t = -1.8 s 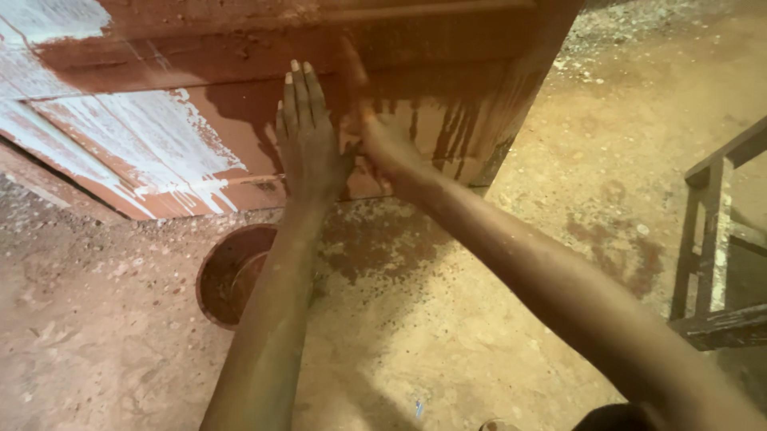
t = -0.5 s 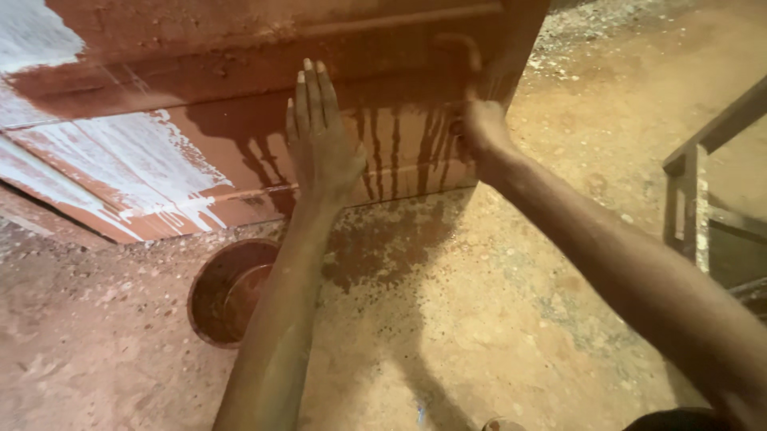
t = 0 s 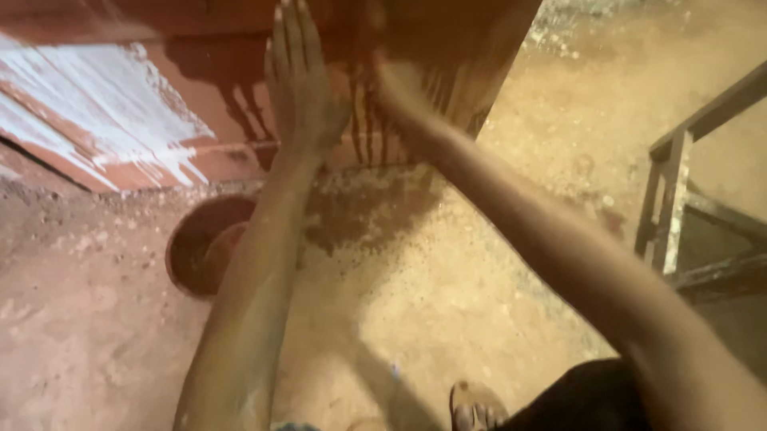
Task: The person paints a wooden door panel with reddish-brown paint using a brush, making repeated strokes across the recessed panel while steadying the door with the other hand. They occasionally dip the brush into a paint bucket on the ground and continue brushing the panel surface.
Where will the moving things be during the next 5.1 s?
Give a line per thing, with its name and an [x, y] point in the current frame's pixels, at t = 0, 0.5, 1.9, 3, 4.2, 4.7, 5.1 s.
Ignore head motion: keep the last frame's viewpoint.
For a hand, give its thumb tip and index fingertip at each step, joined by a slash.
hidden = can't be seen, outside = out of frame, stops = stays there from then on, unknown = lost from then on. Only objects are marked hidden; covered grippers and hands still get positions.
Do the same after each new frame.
wooden-handled paintbrush: [381, 57] [395, 50] [423, 44] [364, 55] [351, 62] [385, 57] [341, 54]
left hand: [340, 78]/[297, 6] [376, 72]/[318, 1] [339, 84]/[289, 1] [349, 84]/[296, 3] [334, 112]/[274, 27] [323, 114]/[277, 25] [338, 126]/[289, 42]
right hand: [374, 53]/[358, 78] [397, 55]/[373, 84] [419, 40]/[396, 82] [372, 50]/[349, 80] [353, 78]/[343, 86] [385, 58]/[366, 77] [339, 65]/[328, 77]

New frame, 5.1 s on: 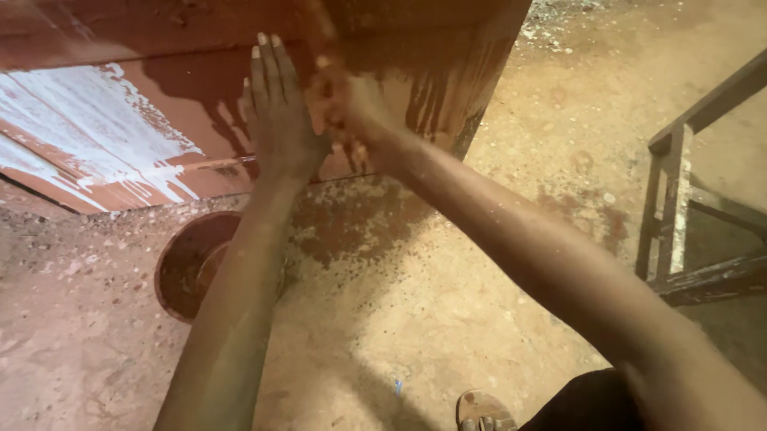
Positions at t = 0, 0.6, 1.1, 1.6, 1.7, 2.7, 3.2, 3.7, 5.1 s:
wooden-handled paintbrush: [327, 62] [430, 47] [391, 59] [444, 41] [419, 42] [382, 64] [395, 68] [476, 63] [281, 65]
left hand: [329, 134]/[273, 52] [341, 113]/[298, 31] [324, 124]/[300, 34] [328, 92]/[296, 35] [328, 101]/[293, 33] [312, 115]/[329, 51] [325, 101]/[312, 37] [326, 104]/[301, 39] [296, 67]/[320, 85]
right hand: [325, 74]/[315, 86] [424, 44]/[410, 80] [391, 58]/[378, 86] [442, 40]/[420, 79] [414, 45]/[396, 82] [358, 71]/[355, 85] [383, 84]/[384, 86] [477, 39]/[448, 74] unknown

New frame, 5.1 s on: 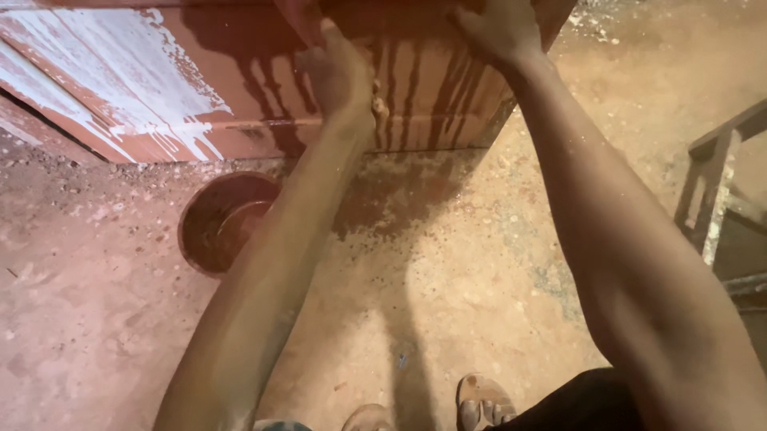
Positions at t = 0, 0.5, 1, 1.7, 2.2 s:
wooden-handled paintbrush: [318, 26] [460, 46] [300, 26] [371, 12] [306, 17]
left hand: [332, 30]/[354, 52] [449, 27]/[457, 61] [304, 17]/[320, 46] [365, 7]/[389, 48] outside/[343, 33]

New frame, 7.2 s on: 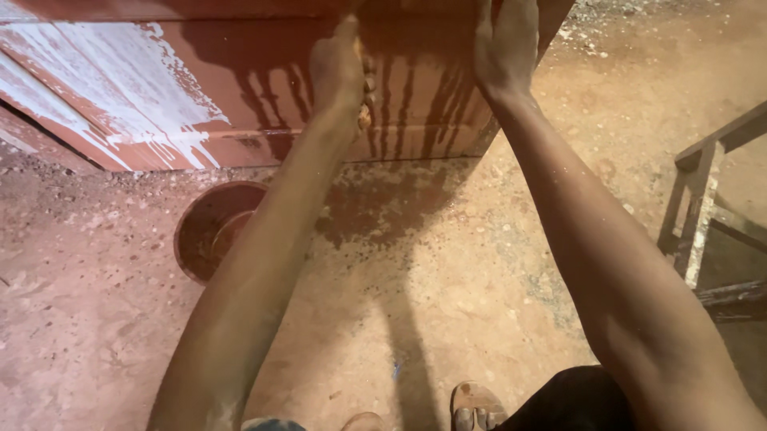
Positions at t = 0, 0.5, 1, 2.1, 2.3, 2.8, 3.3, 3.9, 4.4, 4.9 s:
wooden-handled paintbrush: [356, 34] [299, 35] [476, 54] [383, 29] [439, 40] [302, 47] [389, 44] [357, 37] [250, 40] [435, 43]
left hand: [348, 21]/[361, 60] [297, 8]/[298, 33] [477, 50]/[467, 70] [381, 18]/[389, 52] [434, 28]/[419, 54] [299, 47]/[309, 76] [392, 39]/[385, 64] [347, 35]/[356, 70] [252, 32]/[252, 57] [430, 44]/[427, 82]

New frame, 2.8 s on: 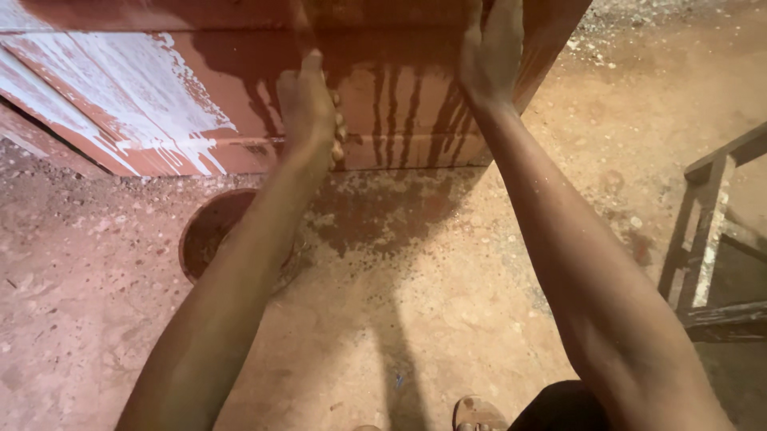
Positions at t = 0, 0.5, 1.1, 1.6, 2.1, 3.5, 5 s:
wooden-handled paintbrush: [310, 57] [396, 55] [365, 48] [259, 50] [442, 55] [381, 37] [387, 33]
left hand: [307, 58]/[316, 85] [399, 50]/[392, 75] [355, 46]/[363, 81] [261, 43]/[261, 67] [437, 55]/[434, 93] [376, 45]/[388, 85] [376, 38]/[377, 85]

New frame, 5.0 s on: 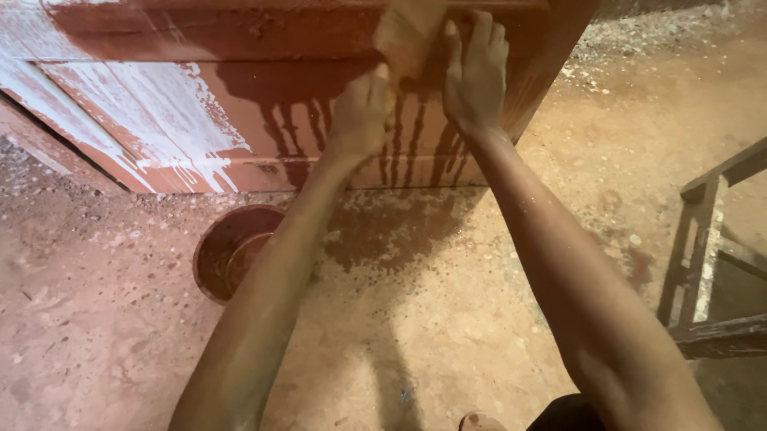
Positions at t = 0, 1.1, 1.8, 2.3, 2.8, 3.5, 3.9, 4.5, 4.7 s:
wooden-handled paintbrush: [394, 62] [372, 69] [366, 75] [376, 87] [411, 94] [355, 78] [413, 89] [354, 72] [414, 86]
left hand: [384, 67]/[384, 109] [390, 86]/[344, 69] [380, 84]/[335, 67] [374, 87]/[380, 116] [411, 93]/[412, 105] [358, 81]/[353, 94] [410, 86]/[417, 111] [356, 67]/[360, 88] [413, 85]/[412, 113]
right hand: [450, 28]/[464, 11] [442, 32]/[462, 9] [438, 30]/[460, 2] [448, 24]/[467, 7] [448, 38]/[468, 23] [458, 39]/[471, 28] [487, 34]/[498, 27] [468, 34]/[482, 21] [473, 34]/[492, 25]

